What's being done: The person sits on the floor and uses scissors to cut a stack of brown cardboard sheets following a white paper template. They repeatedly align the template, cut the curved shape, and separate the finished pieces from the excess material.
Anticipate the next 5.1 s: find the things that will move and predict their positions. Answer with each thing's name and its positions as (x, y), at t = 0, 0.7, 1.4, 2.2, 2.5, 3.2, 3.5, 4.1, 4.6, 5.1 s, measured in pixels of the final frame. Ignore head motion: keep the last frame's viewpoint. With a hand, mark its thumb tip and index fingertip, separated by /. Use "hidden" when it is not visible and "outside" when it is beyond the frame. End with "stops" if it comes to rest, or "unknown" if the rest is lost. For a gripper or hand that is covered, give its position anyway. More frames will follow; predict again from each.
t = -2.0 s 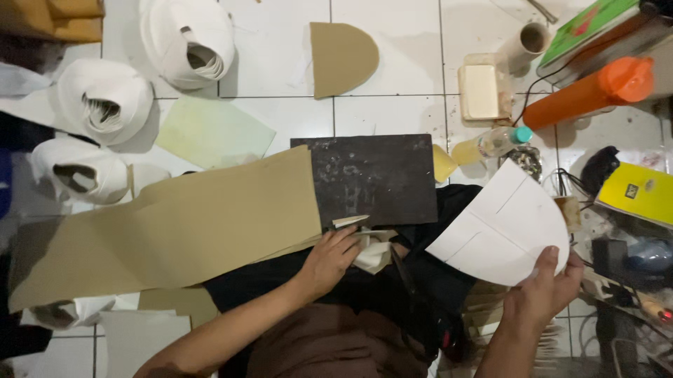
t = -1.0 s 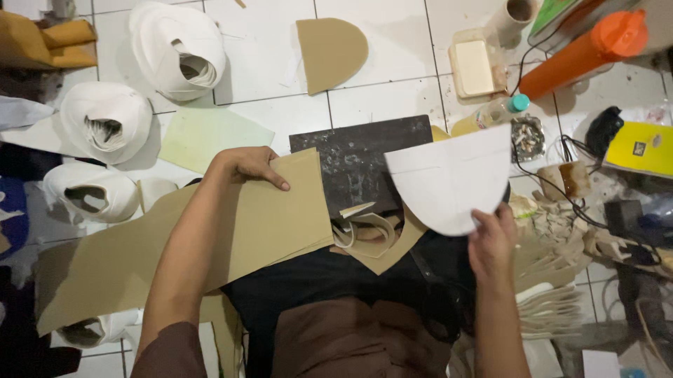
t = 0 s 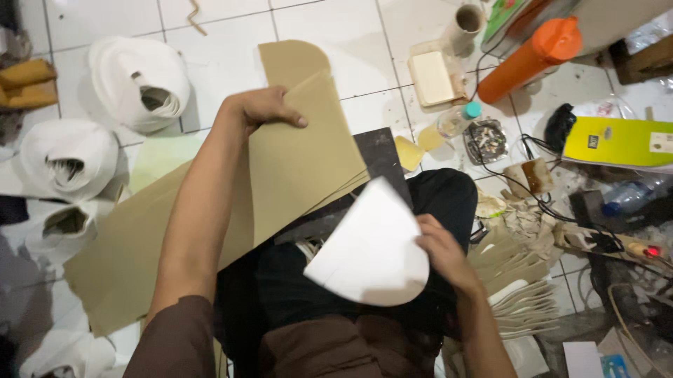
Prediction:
white paper template: (370, 247) (355, 272) (321, 193) (332, 178) (337, 181) (339, 181) (336, 180) (326, 185) stops
long brown cardboard sheets: (223, 210) (234, 223) (214, 227) stops
black scissors: (414, 293) (414, 293) (414, 293) (414, 293) (414, 293) (414, 293) (414, 293) (414, 293) (414, 293) (444, 299)
U-shaped brown cardboard offcut: (360, 240) (360, 240) (360, 240) (360, 240) (360, 240) (343, 276) stops
left hand: (313, 132)/(309, 120) (337, 173)/(333, 149) (284, 194)/(274, 187) (337, 180)/(328, 153) (336, 181)/(325, 148) (337, 180)/(327, 150) (336, 182)/(329, 154) (335, 183)/(320, 167) (320, 208)/(317, 185) (322, 210)/(318, 185)
right hand: (416, 240)/(405, 236) (402, 267)/(390, 269) (359, 213)/(364, 208) (363, 200)/(365, 206) (358, 229)/(377, 222) (346, 271)/(373, 270) (361, 213)/(369, 197) (350, 211)/(355, 197) (387, 252)/(409, 260) (436, 308)/(447, 303)

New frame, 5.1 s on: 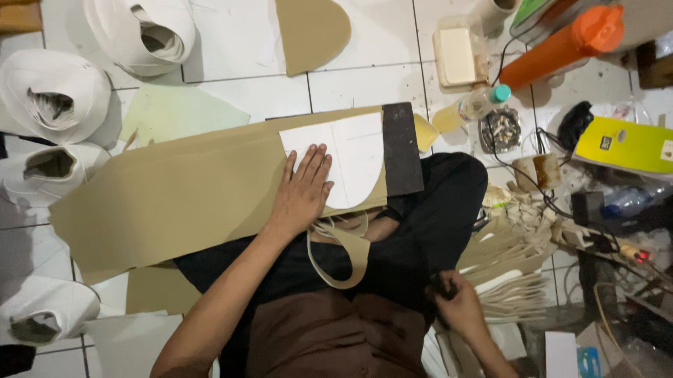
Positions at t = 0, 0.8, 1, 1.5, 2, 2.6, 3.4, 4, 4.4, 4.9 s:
long brown cardboard sheets: (216, 191) (216, 191) (214, 194) (211, 193) (214, 192) (212, 193) (214, 194) (212, 196) (209, 195) (199, 200)
black scissors: (440, 283) (341, 159) (341, 156) (339, 157) (366, 281) (327, 246) (323, 228) (319, 223) (315, 221) (304, 193)
left hand: (331, 182)/(330, 156) (312, 224)/(304, 219) (279, 206)/(277, 205) (282, 198)/(267, 200) (283, 202)/(273, 200) (284, 203)/(271, 199) (287, 199)/(278, 204) (288, 199)/(279, 205) (285, 201)/(279, 206) (282, 202)/(273, 203)
right hand: (431, 292)/(442, 288) (339, 180)/(354, 169) (341, 181)/(356, 172) (337, 181)/(352, 169) (364, 283)/(354, 305) (322, 249)/(316, 269) (317, 229)/(320, 262) (310, 225)/(312, 257) (301, 232)/(312, 250) (295, 187)/(301, 227)

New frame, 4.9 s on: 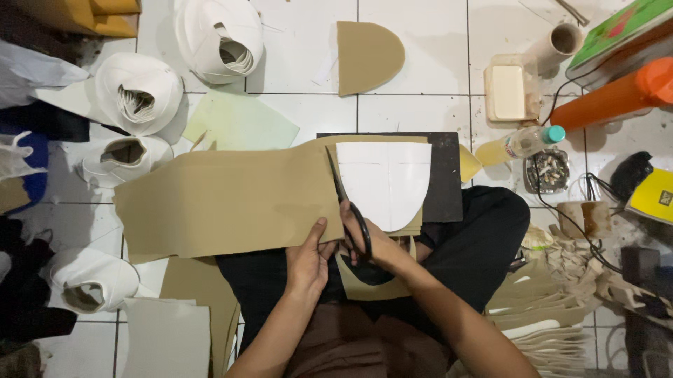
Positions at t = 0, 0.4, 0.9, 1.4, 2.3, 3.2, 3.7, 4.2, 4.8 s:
white paper template: (385, 182) (385, 182) (385, 182) (391, 178) (455, 276) stops
long brown cardboard sheets: (247, 202) (231, 201) (224, 201) stops
small stack of brown cardboard pieces: hidden hidden (375, 188) (381, 188) (379, 186) (374, 186) (374, 186) (384, 228) (376, 191)
black scissors: (346, 208) (343, 197) (440, 246) (467, 277) hidden hidden hidden hidden hidden
left hand: (326, 214)/(316, 213) (325, 216)/(315, 214) (337, 241)/(342, 244) (366, 175)/(361, 135) (363, 164)/(359, 151) (351, 147)/(346, 139) (348, 153)/(345, 139) (353, 208)/(364, 202) (348, 154)/(345, 146)
right hand: (341, 201)/(339, 241) (342, 183)/(336, 233) (426, 253)/(437, 246) (454, 282)/(476, 298) (482, 231)/(505, 200) (404, 147)/(406, 137) (402, 146)/(402, 134) (438, 219)/(432, 204) (405, 151)/(403, 142)

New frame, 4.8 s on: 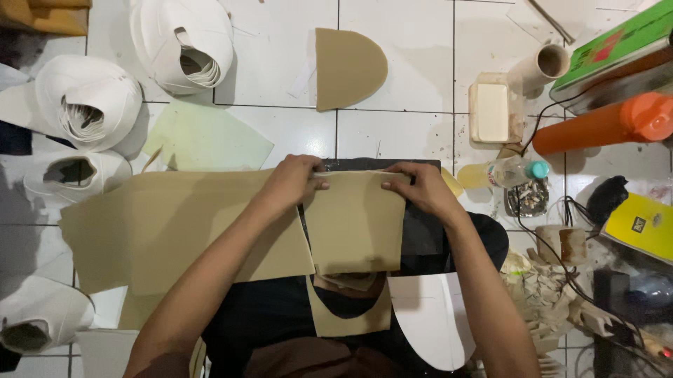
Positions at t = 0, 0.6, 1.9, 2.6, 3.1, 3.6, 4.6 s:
white paper template: (431, 318) (431, 318) (431, 318) (431, 318) (431, 318) (431, 318) (450, 301)
small stack of brown cardboard pieces: (354, 223) (355, 222) (352, 221) (353, 223) (366, 207) stops
left hand: (325, 184)/(322, 174) (328, 183)/(323, 170) (328, 186)/(319, 177) (322, 184)/(318, 168) (339, 169)/(340, 157) (384, 201)/(387, 162) (369, 171)/(365, 138)
right hand: (385, 184)/(384, 172) (383, 184)/(385, 168) (384, 183)/(384, 175) (390, 193)/(397, 174) (406, 170)/(402, 158) (441, 183)/(452, 161) (516, 266)/(515, 282)

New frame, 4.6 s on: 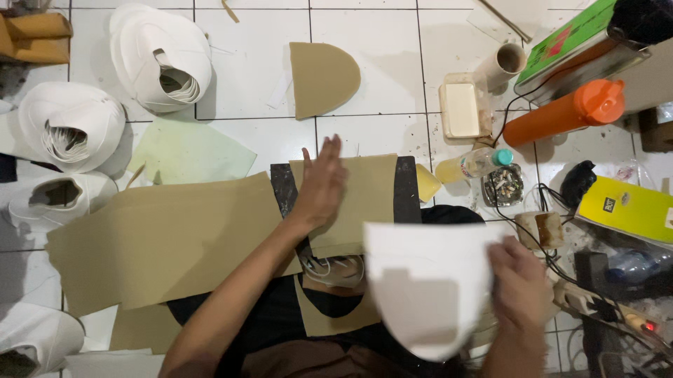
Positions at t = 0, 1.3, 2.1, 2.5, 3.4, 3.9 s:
white paper template: (429, 286) (350, 195) (351, 196) (347, 197) (347, 232) (338, 231)
black scissors: hidden hidden (433, 301) (433, 301) (448, 230) (480, 226)
left hand: (343, 167)/(337, 138) (316, 176)/(299, 164) (345, 188)/(337, 155) (342, 189)/(345, 177) (339, 243)/(329, 220) (343, 267)/(341, 245)
right hand: (490, 248)/(492, 264) (383, 172)/(393, 172) (431, 217)/(451, 210) (407, 351)/(436, 334) (385, 244)/(406, 215) (411, 253)/(445, 237)

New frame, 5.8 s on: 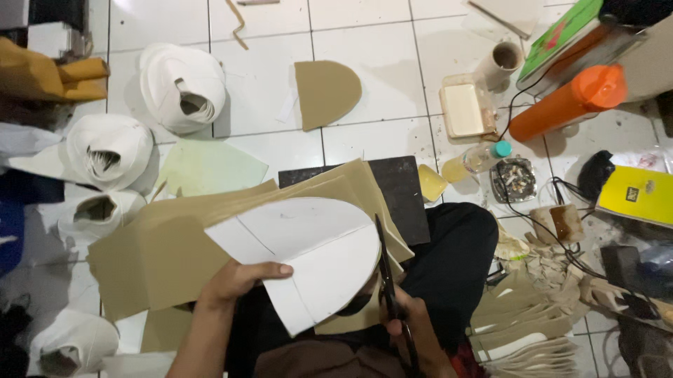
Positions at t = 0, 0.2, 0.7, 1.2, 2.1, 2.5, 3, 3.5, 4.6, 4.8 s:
white paper template: (300, 257) (305, 274) (295, 282) (297, 305) (303, 319) (308, 301) (301, 319) (307, 323) (352, 189) (410, 180)
small stack of brown cardboard pieces: (310, 239) (313, 261) (305, 274) (302, 297) (305, 314) (310, 296) (304, 314) (306, 321) (304, 203) (317, 190)
black scissors: (389, 294) (390, 304) (387, 313) (388, 323) (396, 264) (401, 288) (376, 322) (373, 309) (374, 253) (374, 253)
left hand: (288, 268)/(293, 230) (282, 284)/(298, 252) (275, 293)/(298, 261) (270, 303)/(303, 287) (286, 318)/(316, 301) (319, 273)/(325, 270) (319, 288)/(337, 261) (326, 289)/(346, 260) (295, 193)/(318, 186) (293, 191)/(306, 184)
right hand: (395, 302)/(383, 313) (408, 326)/(372, 271) (380, 305)/(365, 286) (381, 324)/(365, 317) (356, 323)/(377, 287) (355, 312)/(383, 290) (362, 302)/(341, 307) (381, 349)/(365, 320) (385, 187)/(414, 169) (456, 185)/(483, 179)

